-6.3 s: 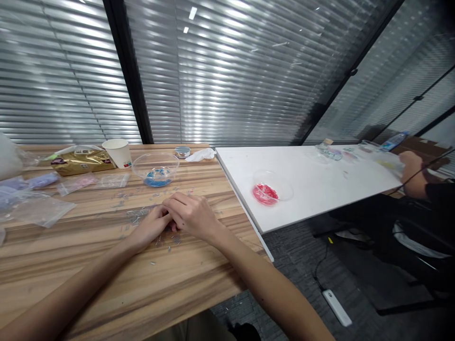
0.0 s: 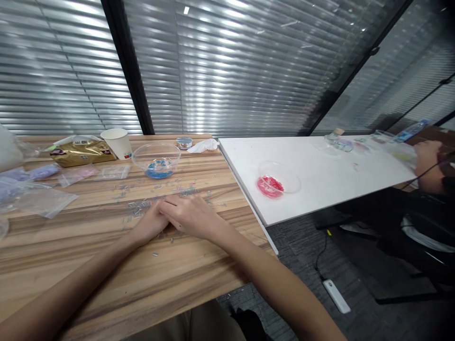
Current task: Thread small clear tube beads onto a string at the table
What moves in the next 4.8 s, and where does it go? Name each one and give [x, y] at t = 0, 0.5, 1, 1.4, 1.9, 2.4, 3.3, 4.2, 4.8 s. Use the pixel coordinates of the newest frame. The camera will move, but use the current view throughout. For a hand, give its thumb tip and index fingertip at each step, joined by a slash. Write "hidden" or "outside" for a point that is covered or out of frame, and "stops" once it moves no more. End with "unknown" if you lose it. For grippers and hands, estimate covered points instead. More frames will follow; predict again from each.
string with blue beads: hidden hidden hidden hidden hidden [158, 206] hidden [164, 206] [148, 200]
right hand: [168, 212]/[164, 211] [169, 213]/[164, 211] [170, 205]/[163, 206] [177, 193]/[165, 189] [181, 190]/[171, 185] [187, 183]/[177, 181] [186, 182]/[177, 182] [175, 197]/[165, 197] [198, 195]/[193, 198]

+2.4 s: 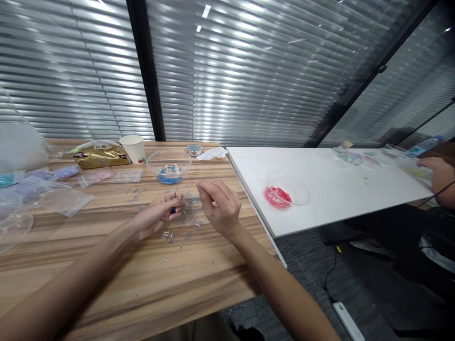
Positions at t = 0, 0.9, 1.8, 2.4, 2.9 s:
string with blue beads: [173, 210] hidden [176, 210] [161, 203] [161, 196]
left hand: [189, 200]/[180, 204] [198, 230]/[186, 234] [181, 194]/[184, 195] [173, 196]/[176, 187] [168, 186]/[166, 189]
right hand: [202, 189]/[193, 187] [200, 188]/[192, 188] [187, 202]/[178, 201] [208, 201]/[203, 204] [206, 205]/[201, 208]

